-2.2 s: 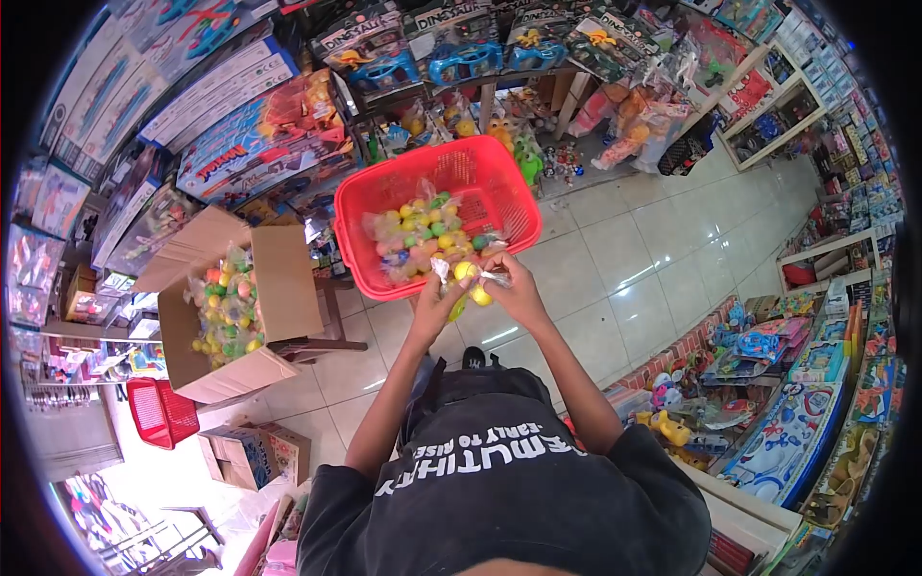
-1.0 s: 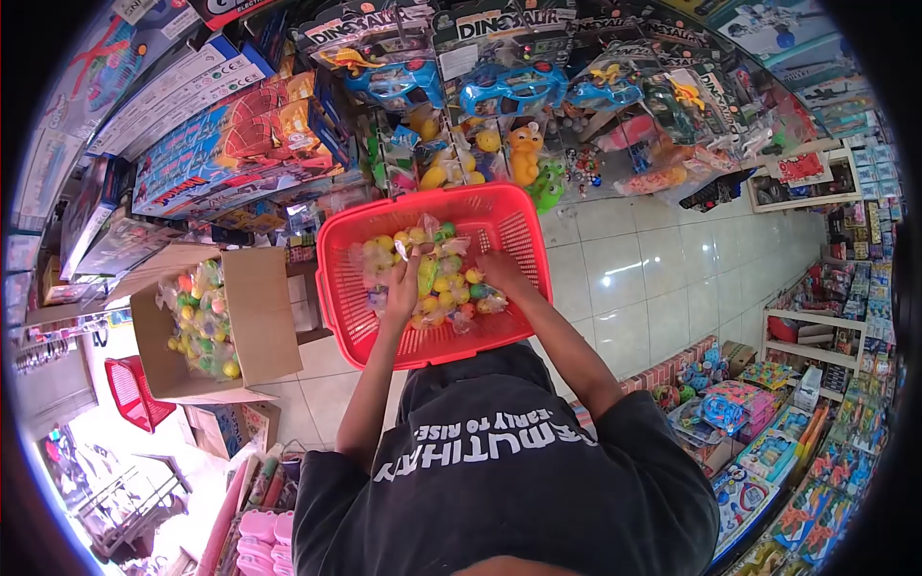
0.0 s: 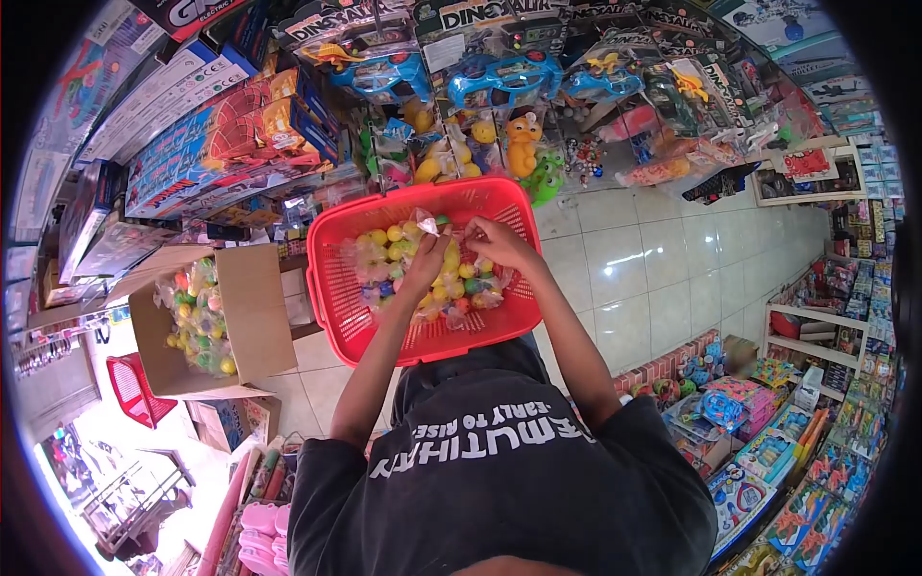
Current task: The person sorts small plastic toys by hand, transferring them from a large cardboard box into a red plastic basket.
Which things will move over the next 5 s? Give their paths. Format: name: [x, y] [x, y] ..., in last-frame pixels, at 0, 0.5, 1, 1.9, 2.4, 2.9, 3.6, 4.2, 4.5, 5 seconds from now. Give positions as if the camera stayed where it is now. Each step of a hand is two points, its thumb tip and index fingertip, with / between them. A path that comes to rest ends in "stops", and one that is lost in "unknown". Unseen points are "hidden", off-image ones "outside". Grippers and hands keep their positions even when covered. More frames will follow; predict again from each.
left hand: [447, 232]/[450, 227] [458, 237]/[463, 230] [446, 250]/[452, 239] [454, 266]/[464, 250] [437, 278]/[446, 262] [469, 385]/[477, 380] [400, 403]/[400, 398] [327, 434]/[330, 430] [300, 440]/[303, 435] [198, 428]/[197, 420]
right hand: [470, 249]/[468, 234] [475, 245]/[475, 230] [478, 254]/[473, 250] [480, 250]/[475, 239] [489, 275]/[488, 251] [524, 361]/[510, 369] [495, 389]/[498, 389] [376, 407]/[380, 404] [322, 411]/[323, 407] [198, 419]/[203, 417]

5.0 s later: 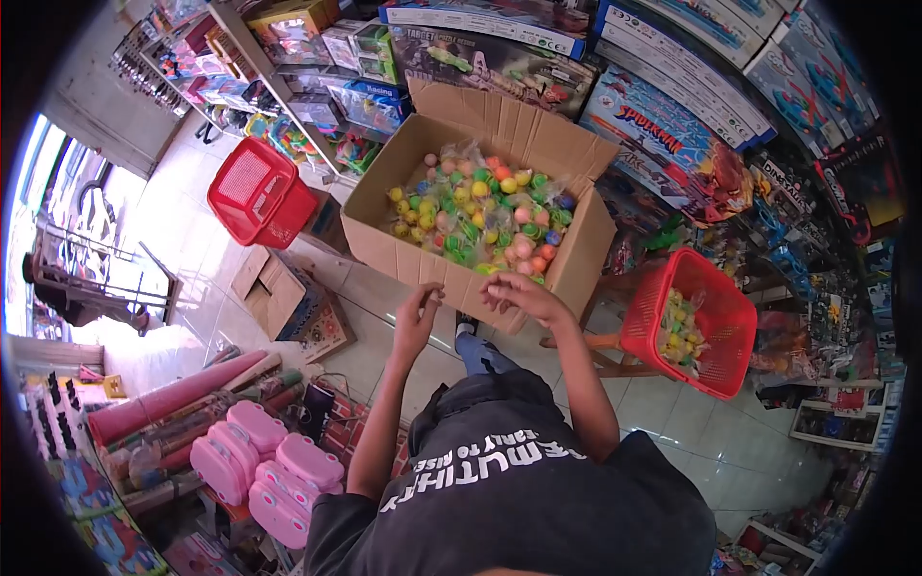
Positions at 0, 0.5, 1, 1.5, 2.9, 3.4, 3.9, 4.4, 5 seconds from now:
green toy in large clear bag: hidden hidden hidden [446, 212] [450, 205] [476, 216] [551, 252] [655, 348] [702, 390]
small bagged green toy: hidden hidden hidden hidden [470, 215] [499, 239] [556, 288] [652, 380] [689, 410]
left hand: [437, 297]/[441, 288] [455, 242]/[457, 230] [460, 229]/[461, 195] [437, 208]/[433, 203] [439, 208]/[447, 212] [480, 228]/[492, 225] [561, 271]/[566, 269] [661, 362]/[658, 359] [707, 404]/[696, 405]
right hand: [493, 290]/[485, 293] [468, 255]/[471, 246] [472, 225]/[480, 225] [455, 189]/[456, 189] [463, 224]/[466, 215] [498, 229]/[503, 220] [580, 270]/[584, 263] [674, 367]/[692, 355] [684, 418]/[693, 402]

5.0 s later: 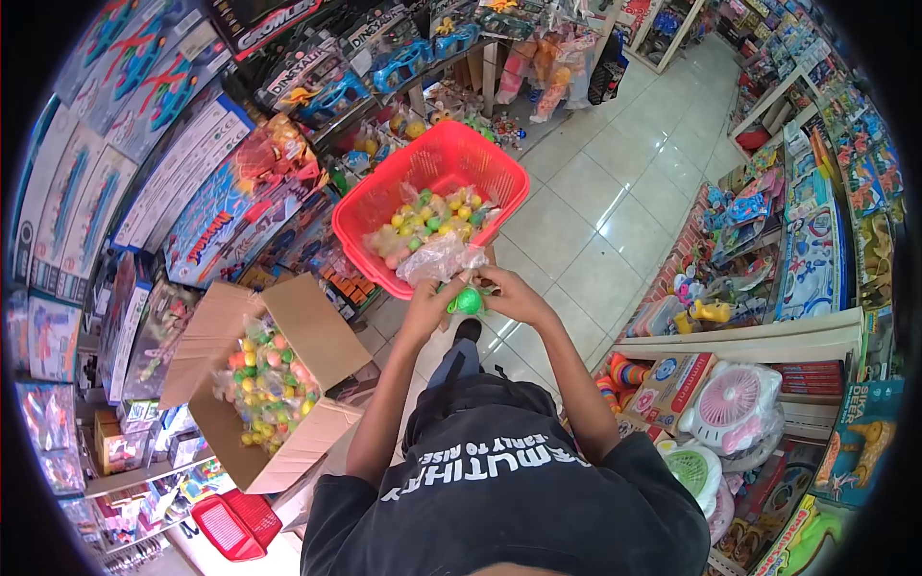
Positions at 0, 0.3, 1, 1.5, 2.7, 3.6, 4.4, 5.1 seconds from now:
green toy in large clear bag: [447, 274] [443, 219] [386, 194] [386, 186] [440, 172] [441, 175] [439, 176] [428, 184]
small bagged green toy: [474, 288] [497, 233] [448, 167] [429, 190] [450, 175] [447, 174] [439, 176] [439, 176]
left hand: [464, 275]/[469, 280] [459, 219]/[470, 222] [404, 196]/[410, 193] [407, 187]/[407, 188] [441, 191]/[440, 178] [445, 199]/[440, 176] [449, 202]/[444, 181] [453, 206]/[443, 182]
right hand: [478, 299]/[469, 278] [494, 240]/[494, 234] [457, 167]/[446, 157] [453, 190]/[439, 182] [461, 207]/[451, 194] [455, 190]/[446, 176] [452, 188]/[455, 179] [462, 193]/[475, 197]

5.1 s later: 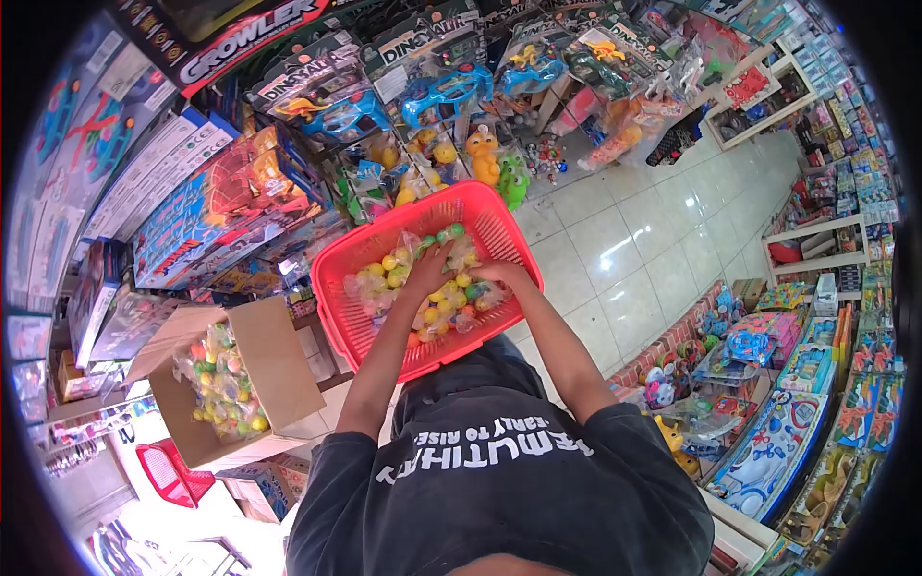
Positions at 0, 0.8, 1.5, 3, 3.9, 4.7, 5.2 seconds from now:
green toy in knotted clear bag: hidden hidden hidden hidden [183, 421] [182, 433] [183, 443]
left hand: [453, 275]/[451, 242] [453, 400]/[455, 396] [395, 454]/[397, 450] [196, 432]/[194, 423] [187, 429]/[186, 415] [178, 434]/[185, 433] [173, 438]/[180, 436]
right hand: [465, 274]/[480, 274] [510, 372]/[504, 382] [451, 394]/[457, 393] [220, 412]/[210, 405] [179, 415]/[182, 413] [171, 414]/[175, 417] [221, 421]/[204, 414]

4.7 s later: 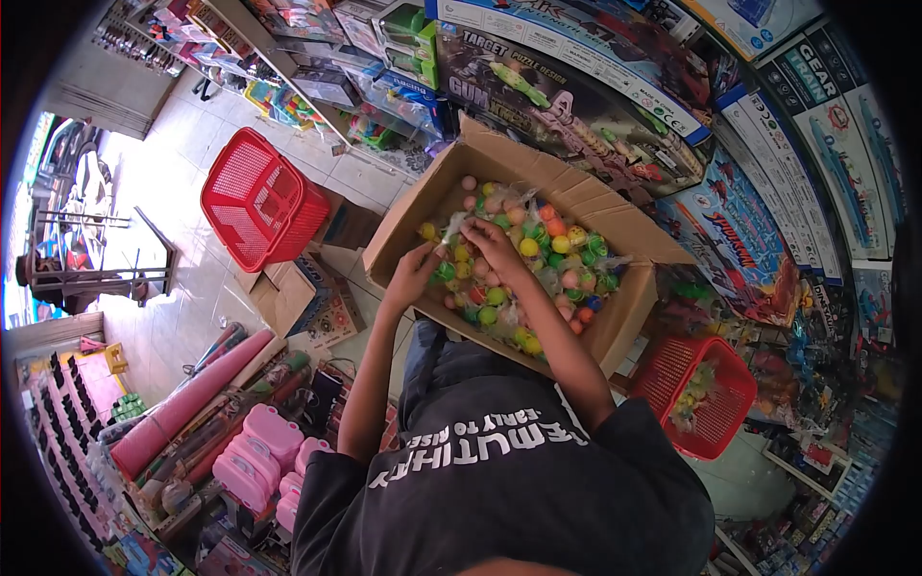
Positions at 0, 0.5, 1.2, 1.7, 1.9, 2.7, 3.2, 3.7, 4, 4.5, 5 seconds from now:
green toy in knotted clear bag: [445, 256] [416, 255] [423, 254] [449, 281] [456, 292] [580, 423] [632, 486] [671, 484] [704, 444] [709, 400] [707, 392]
bagged yellow striped ball toy: hidden hidden [466, 278] [473, 299] [482, 309] [598, 435] [643, 502] [672, 493] [712, 463] [717, 416] [709, 397]
left hand: [440, 251]/[441, 256] [411, 236]/[419, 244] [424, 243]/[425, 234] [463, 299]/[462, 265] [469, 315]/[477, 284] [597, 427]/[611, 404] [642, 494]/[655, 480] [676, 492]/[685, 480] [714, 440]/[715, 440] [717, 396]/[714, 399] [715, 389]/[713, 390]
right hand: [466, 228]/[463, 235] [470, 282]/[459, 253] [485, 267]/[481, 253] [484, 309]/[487, 289] [491, 320]/[495, 306] [610, 440]/[610, 437] [641, 510]/[649, 502] [671, 501]/[672, 498] [710, 471]/[713, 469] [715, 419]/[720, 418] [702, 405]/[714, 395]

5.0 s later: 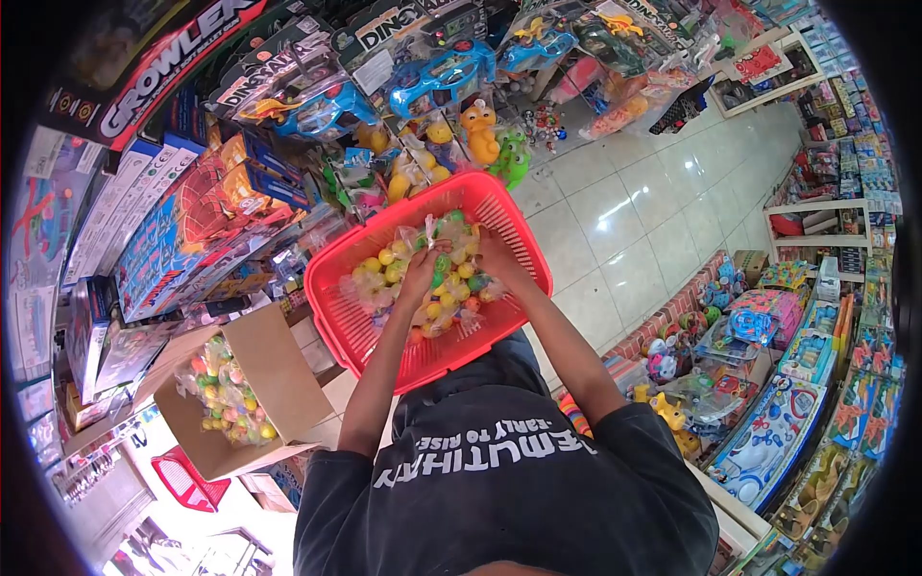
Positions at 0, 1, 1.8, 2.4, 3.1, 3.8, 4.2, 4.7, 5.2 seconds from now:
green toy in knotted clear bag: [438, 261] [444, 258] [480, 259] hidden hidden hidden hidden hidden hidden
left hand: [438, 248]/[449, 243] [442, 241]/[450, 236] [466, 245]/[480, 243] [485, 278]/[490, 268] [477, 293]/[488, 273] [472, 299]/[481, 277] [470, 302]/[480, 287] [466, 309]/[478, 286] [461, 304]/[465, 271]
right hand: [477, 258]/[484, 227] [485, 257]/[480, 242] [491, 268]/[495, 254] [506, 286]/[500, 283] [498, 285]/[497, 280] [498, 278]/[498, 274] [492, 285]/[495, 277] [499, 285]/[493, 272] [500, 287]/[496, 269]

